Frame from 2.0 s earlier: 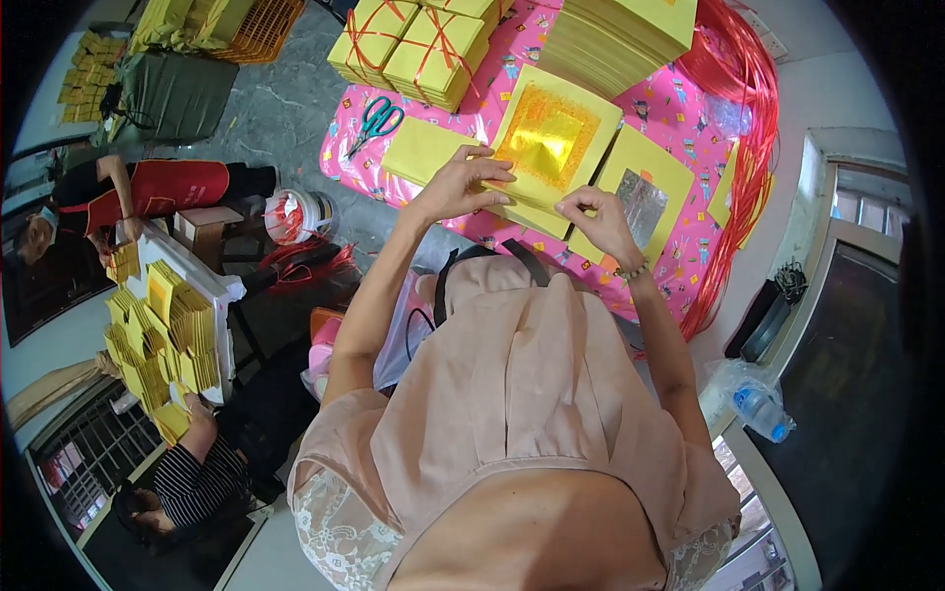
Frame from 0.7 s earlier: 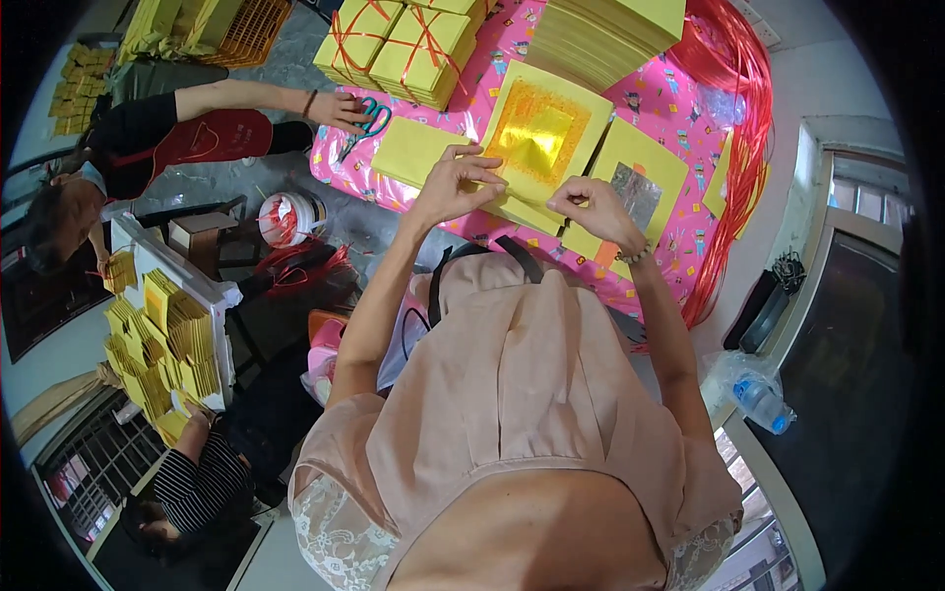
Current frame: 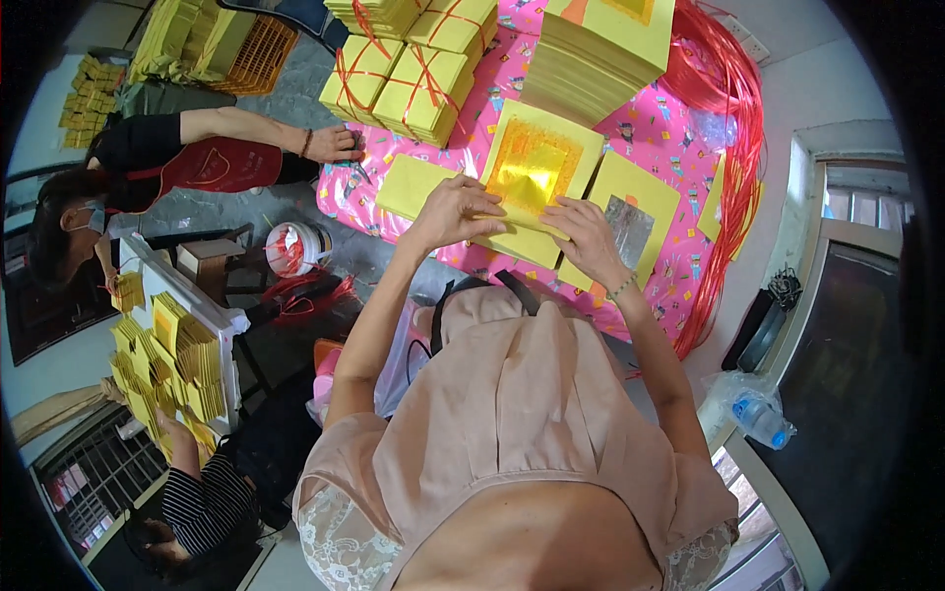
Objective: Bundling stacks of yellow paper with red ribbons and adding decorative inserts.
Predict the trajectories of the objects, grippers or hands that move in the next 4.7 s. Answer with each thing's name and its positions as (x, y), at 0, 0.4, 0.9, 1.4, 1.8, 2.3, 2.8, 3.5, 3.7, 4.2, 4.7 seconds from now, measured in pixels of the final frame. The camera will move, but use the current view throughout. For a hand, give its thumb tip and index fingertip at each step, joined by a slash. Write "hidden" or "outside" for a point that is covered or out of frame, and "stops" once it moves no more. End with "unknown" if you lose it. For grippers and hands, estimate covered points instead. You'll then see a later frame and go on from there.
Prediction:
yellow paper sheets with gold foil: (536, 168) (540, 164) (538, 172) (546, 152) stops
left hand: (499, 229)/(496, 209) (494, 215)/(518, 186) (511, 194)/(515, 176) (519, 181)/(509, 137) (546, 209)/(547, 162) (549, 214)/(545, 163) (547, 219)/(544, 171) stops
right hand: (557, 238)/(547, 217) (557, 223)/(551, 208) (552, 207)/(560, 195) (566, 168)/(572, 166) (571, 155)/(578, 162) (568, 156)/(580, 165) (568, 159)/(580, 169) (571, 176)/(585, 180) (572, 175)/(585, 181) (576, 175)/(590, 179) (557, 185)/(569, 185)

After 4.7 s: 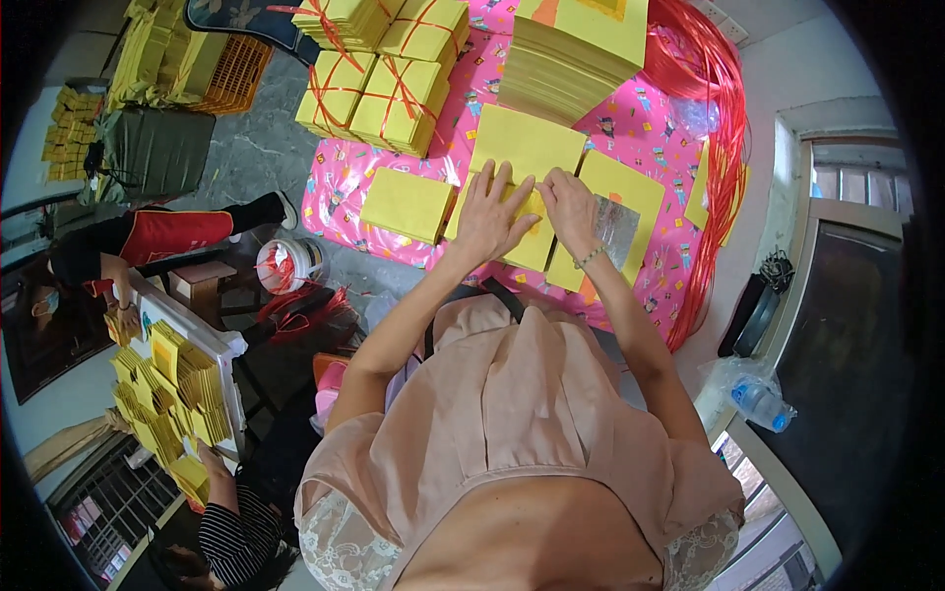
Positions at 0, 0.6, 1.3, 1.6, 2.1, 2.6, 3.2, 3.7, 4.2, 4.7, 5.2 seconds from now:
yellow paper sheets with gold foil: (527, 148) (528, 148) (525, 146) (524, 145) (527, 141) (423, 165) (409, 200) stops
yellow paper sheets with gold foil: (533, 244) (533, 244) (533, 244) (533, 244) (533, 244) (533, 244) (533, 244) (533, 244) (533, 244) (533, 244) (511, 188)
right hand: (541, 188)/(552, 187) (533, 189)/(550, 187) (526, 186)/(546, 173) (528, 185)/(538, 171) (535, 185)/(548, 184) (544, 213)/(546, 202) (559, 223)/(560, 216) (556, 224)/(556, 218) (554, 228)/(555, 222) (542, 252)/(543, 243) (532, 262)/(535, 251)

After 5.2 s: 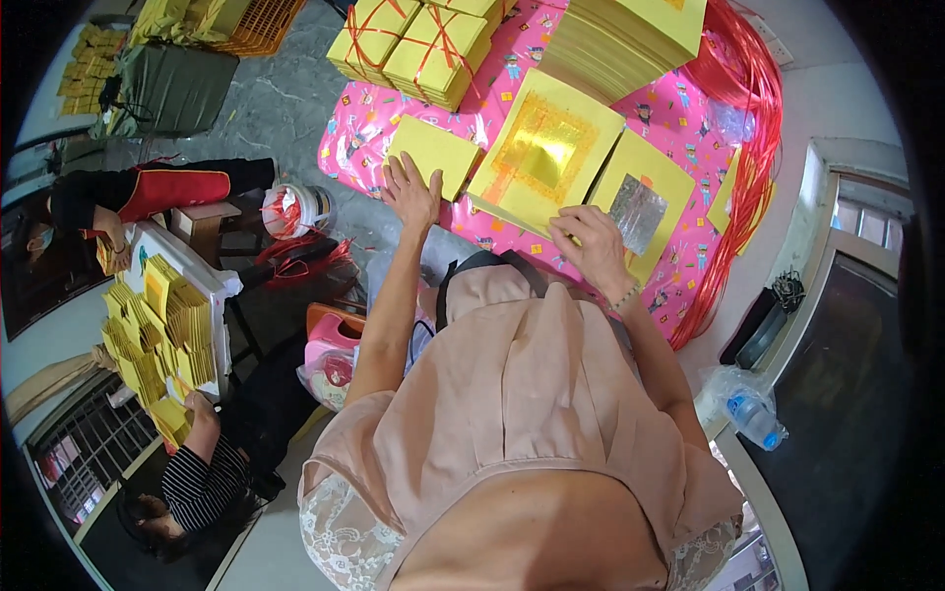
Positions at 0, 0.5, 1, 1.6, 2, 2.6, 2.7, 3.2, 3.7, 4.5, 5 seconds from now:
yellow paper sheets with gold foil: (545, 151) (546, 151) (548, 150) (549, 146) (548, 147) (548, 147) (548, 146) (547, 147) (548, 144) (553, 143) (557, 132)
left hand: (439, 173)/(401, 153) (466, 184)/(453, 146) (495, 212)/(505, 185) (498, 207)/(507, 179) (497, 197)/(502, 181) (491, 196)/(501, 181) (491, 196)/(501, 181) (503, 206)/(502, 184) (504, 198)/(499, 180) (515, 182)/(520, 167) (526, 139)/(496, 90)
right hand: (553, 232)/(558, 221) (559, 218)/(562, 215) (548, 226)/(557, 221) (558, 206)/(564, 206) stops

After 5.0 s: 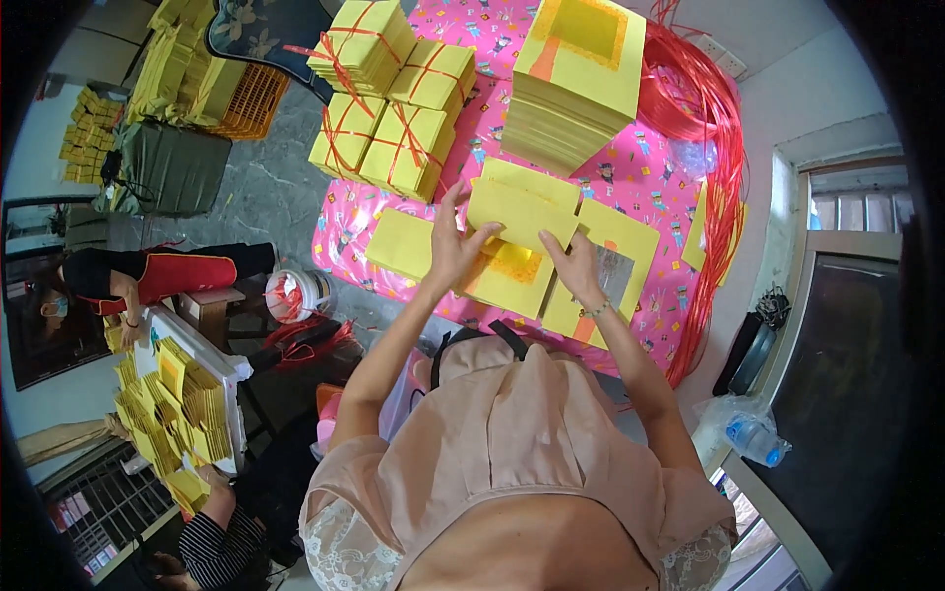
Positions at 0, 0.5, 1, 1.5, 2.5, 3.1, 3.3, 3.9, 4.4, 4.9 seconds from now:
left hand: (494, 224)/(462, 182) (534, 258)/(532, 214) (535, 264)/(530, 217) (533, 266)/(531, 221) (530, 270)/(523, 225) (531, 269)/(523, 225) (516, 272)/(504, 226) (514, 268)/(491, 221) (513, 249)/(491, 213) (523, 210)/(504, 203)
right hand: (540, 236)/(544, 227) (546, 212)/(556, 210) (551, 210)/(559, 205) (549, 209)/(559, 206) (551, 232)/(563, 224) (530, 239)/(538, 237) (529, 239)/(538, 239) (527, 236)/(536, 235) (532, 240)/(537, 222) (533, 241)/(537, 233)

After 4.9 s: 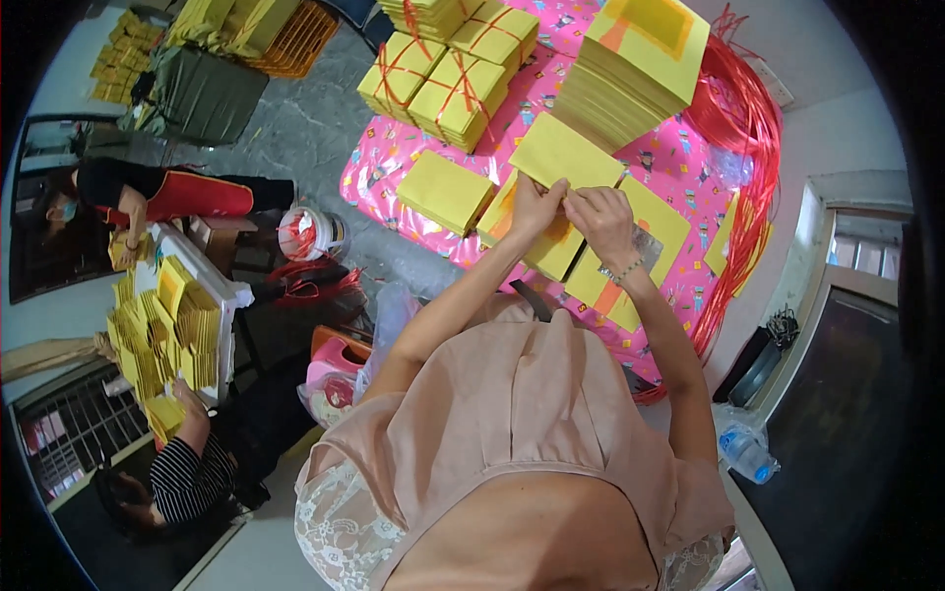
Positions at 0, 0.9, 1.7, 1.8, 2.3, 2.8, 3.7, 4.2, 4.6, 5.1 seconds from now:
yellow paper sheets with gold foil: (565, 160) (441, 191) (447, 193) (444, 195) (446, 193) (444, 190) stops
yellow paper sheets with gold foil: (551, 250) (551, 250) (551, 250) (551, 250) (551, 194) stops
left hand: (563, 175)/(543, 167) (434, 201)/(418, 195) (440, 211)/(388, 188) (438, 212)/(407, 181) (462, 213)/(431, 184) (453, 207)/(423, 179) (500, 251)/(506, 220) (505, 233)/(507, 219) stops
right hand: (568, 205)/(574, 198) (573, 239)/(573, 229) (572, 248)/(573, 237) (564, 258)/(568, 243) (552, 273)/(557, 257) (559, 257)/(562, 254) (552, 255)/(561, 250) (563, 239)/(565, 240) stops

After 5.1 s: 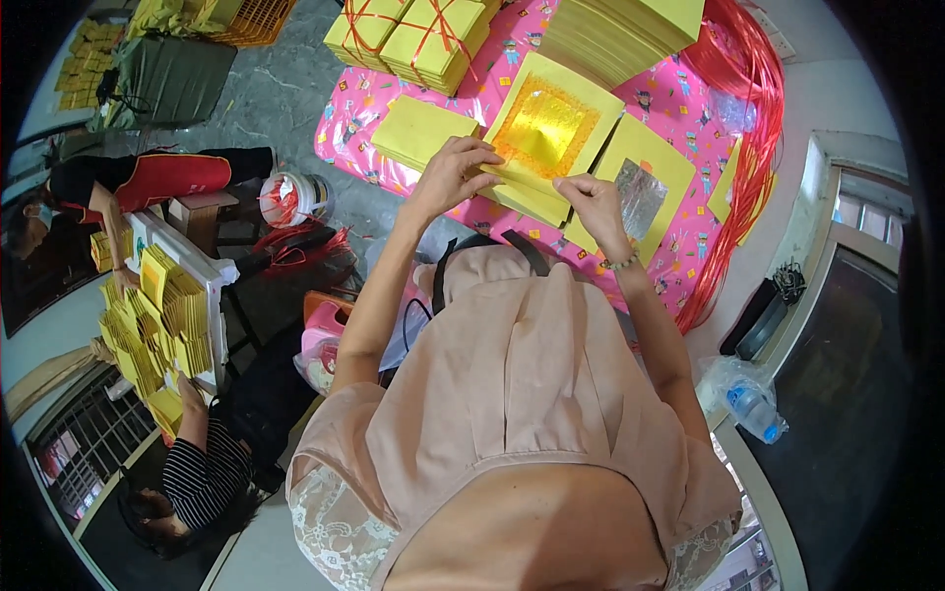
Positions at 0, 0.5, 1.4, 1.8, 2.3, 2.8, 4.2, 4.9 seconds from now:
yellow paper sheets with gold foil: (548, 133) (548, 129) (558, 110) stops
left hand: (497, 182)/(498, 161) (498, 178)/(495, 160) (542, 148)/(552, 109) (564, 168)/(571, 119) (559, 173)/(558, 121) (557, 171)/(556, 123) (550, 176)/(538, 124) (543, 176)/(531, 131)
right hand: (556, 183)/(558, 187) (547, 206)/(548, 174) (582, 125)/(591, 141) (585, 109)/(593, 125) unknown

